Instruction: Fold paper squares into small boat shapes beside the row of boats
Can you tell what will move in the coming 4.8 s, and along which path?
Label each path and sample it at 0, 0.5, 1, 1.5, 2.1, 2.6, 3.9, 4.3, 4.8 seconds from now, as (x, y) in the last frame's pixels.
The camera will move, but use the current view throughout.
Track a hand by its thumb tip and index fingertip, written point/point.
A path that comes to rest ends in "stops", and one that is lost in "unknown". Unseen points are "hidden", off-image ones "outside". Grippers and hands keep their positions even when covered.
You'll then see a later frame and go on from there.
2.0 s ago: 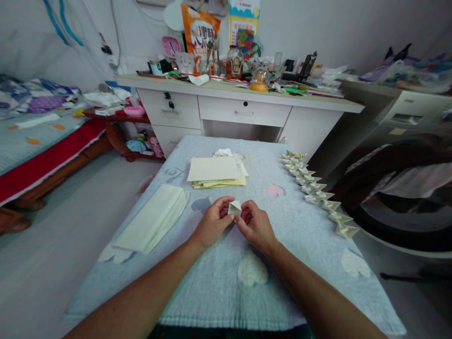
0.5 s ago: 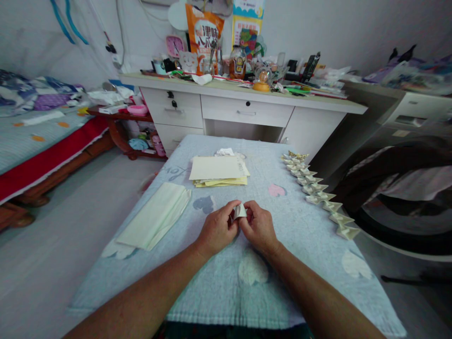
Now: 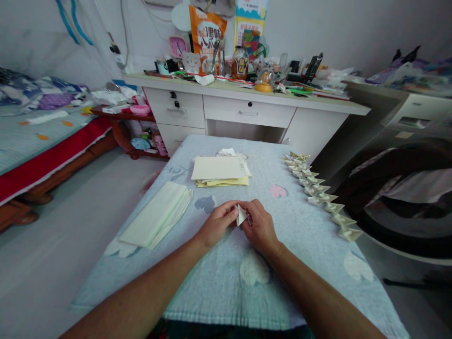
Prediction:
small folded cream paper: (242, 215) (243, 219) (243, 219) (240, 220) (239, 216) (239, 213) (238, 216) (236, 220) (236, 223)
left hand: (240, 210)/(244, 203) (243, 214)/(246, 208) (243, 215)/(246, 211) (239, 212)/(242, 211) (236, 211)/(238, 209) (237, 211)/(236, 208) (237, 211)/(236, 209) (239, 213)/(235, 214) (238, 211)/(238, 216)
right hand: (244, 218)/(238, 206) (247, 218)/(238, 208) (243, 217)/(237, 208) (244, 217)/(240, 215) (239, 218)/(241, 215) (238, 217)/(241, 217) (237, 215)/(242, 222) stops

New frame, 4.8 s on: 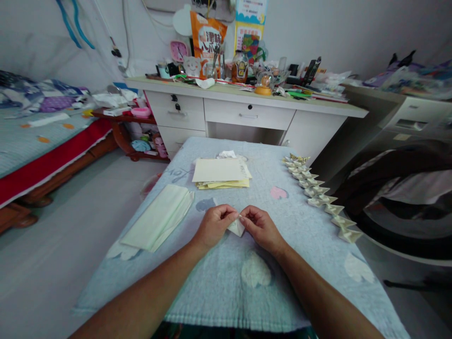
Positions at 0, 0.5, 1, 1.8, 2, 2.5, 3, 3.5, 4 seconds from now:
left hand: (239, 213)/(238, 218) (238, 216)/(236, 216) (234, 214)/(237, 214) (234, 225)/(241, 219) (235, 223)/(239, 219) (238, 223)/(238, 224) (234, 219)/(235, 221) stops
right hand: (239, 217)/(240, 222) (245, 217)/(246, 214) (249, 226)/(242, 216) (245, 226)/(241, 219) (246, 225)/(242, 219) (243, 224)/(240, 222) (243, 219)/(239, 219) (242, 218)/(240, 219) (245, 216)/(245, 218)

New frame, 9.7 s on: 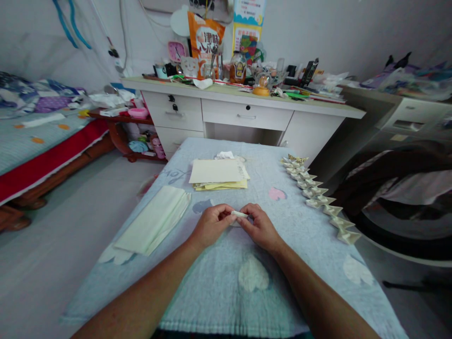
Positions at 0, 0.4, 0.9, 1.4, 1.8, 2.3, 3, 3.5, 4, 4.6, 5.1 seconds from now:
left hand: (235, 216)/(235, 219) (237, 216)/(236, 221) (237, 216)/(235, 221) (236, 215)/(232, 216) (233, 211)/(231, 214) (234, 213)/(231, 214) (235, 215)/(233, 210) (231, 220)/(236, 217) (232, 225)/(235, 228) (233, 221)/(231, 224) (232, 219)/(229, 223)
right hand: (238, 218)/(240, 219) (239, 217)/(241, 224) (242, 213)/(242, 224) (235, 221)/(239, 219) (238, 223)/(237, 220) (239, 222)/(237, 222) (240, 219)/(241, 223) (247, 220)/(241, 219) (245, 228)/(241, 227) (241, 222)/(243, 224) (242, 219)/(245, 223)

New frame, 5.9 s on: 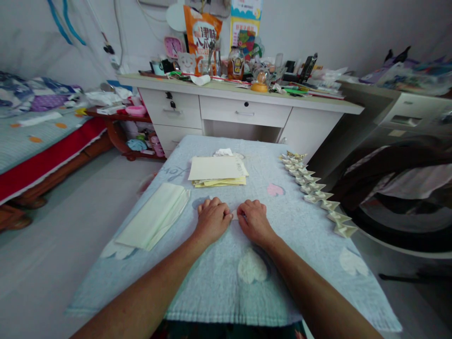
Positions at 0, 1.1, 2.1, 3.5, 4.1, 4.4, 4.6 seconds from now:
right hand: (240, 215)/(238, 216) (244, 216)/(245, 208) (239, 216)/(241, 202) (236, 214)/(237, 220) stops

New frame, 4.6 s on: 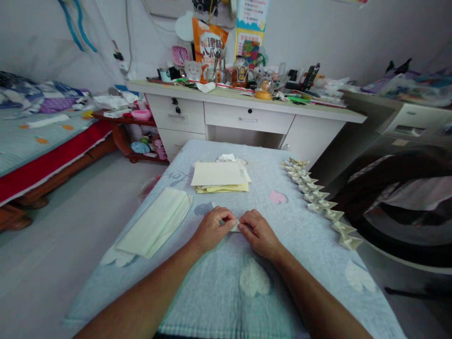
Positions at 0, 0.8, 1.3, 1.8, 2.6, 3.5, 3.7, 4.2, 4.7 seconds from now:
small folded cream paper: (235, 227) (234, 227) (237, 224) (237, 220) (239, 221) (239, 221) (237, 222) (236, 217) (238, 220)
left hand: (236, 221)/(234, 227) (233, 219)/(232, 223) (234, 220)/(237, 216) (233, 217)/(235, 214) (240, 229)/(238, 215) (240, 224)/(239, 211) (238, 223)/(238, 211) (239, 226)/(237, 210) (242, 228)/(237, 222)
right hand: (238, 224)/(241, 231) (237, 226)/(242, 234) (242, 225)/(248, 232) (239, 226)/(241, 227) (241, 224)/(244, 219) (247, 224)/(240, 217) (245, 226)/(235, 220) (246, 228)/(234, 222) (240, 223)/(240, 226)

